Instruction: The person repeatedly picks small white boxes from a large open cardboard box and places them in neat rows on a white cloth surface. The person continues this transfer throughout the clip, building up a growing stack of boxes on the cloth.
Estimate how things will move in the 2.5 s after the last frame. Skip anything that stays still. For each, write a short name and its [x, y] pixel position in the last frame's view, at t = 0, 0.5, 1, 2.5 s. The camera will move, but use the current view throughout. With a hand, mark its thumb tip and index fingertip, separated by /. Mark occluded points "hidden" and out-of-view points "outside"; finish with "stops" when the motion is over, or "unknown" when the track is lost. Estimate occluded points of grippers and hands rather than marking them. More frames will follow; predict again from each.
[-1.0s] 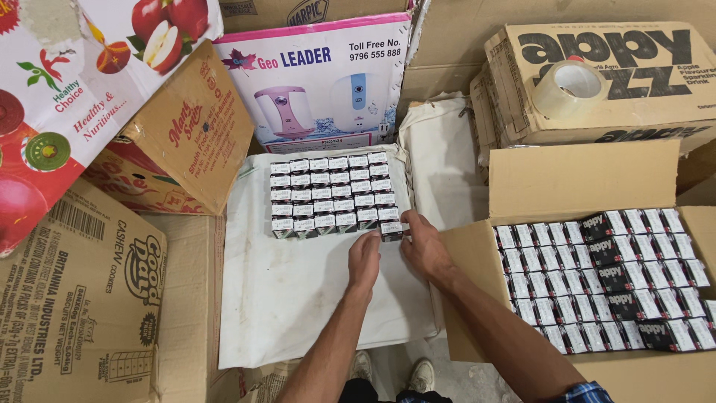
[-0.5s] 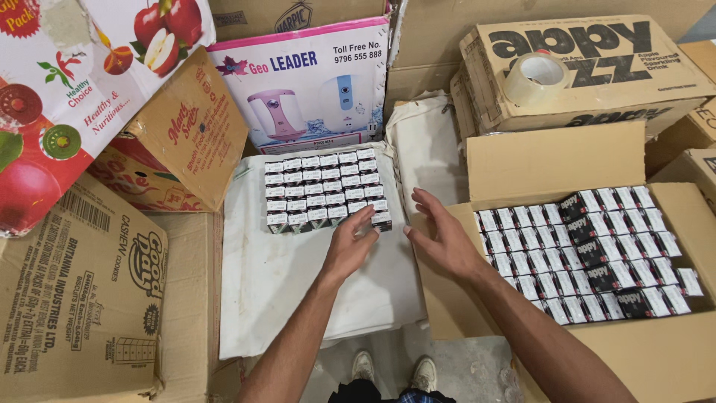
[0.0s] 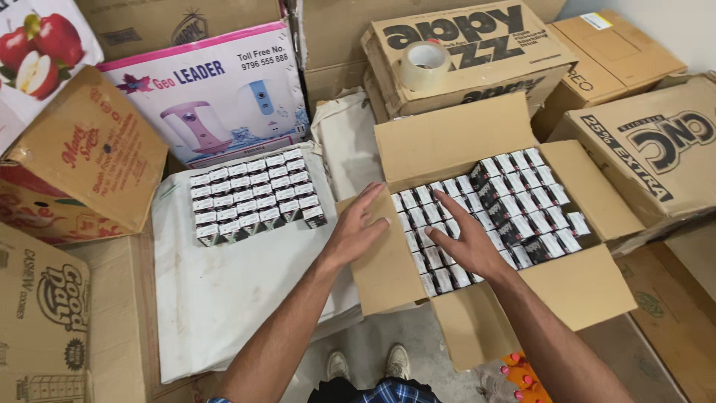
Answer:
small white-topped black Appy carton: [517, 228] [517, 228] [517, 228] [365, 218]
left hand: [387, 224]/[384, 185] [494, 236]/[498, 200] [513, 241]/[499, 220] [364, 227]/[355, 204]
right hand: [427, 231]/[436, 191] [542, 250]/[551, 213] [534, 248]/[534, 231] [372, 231]/[367, 207]

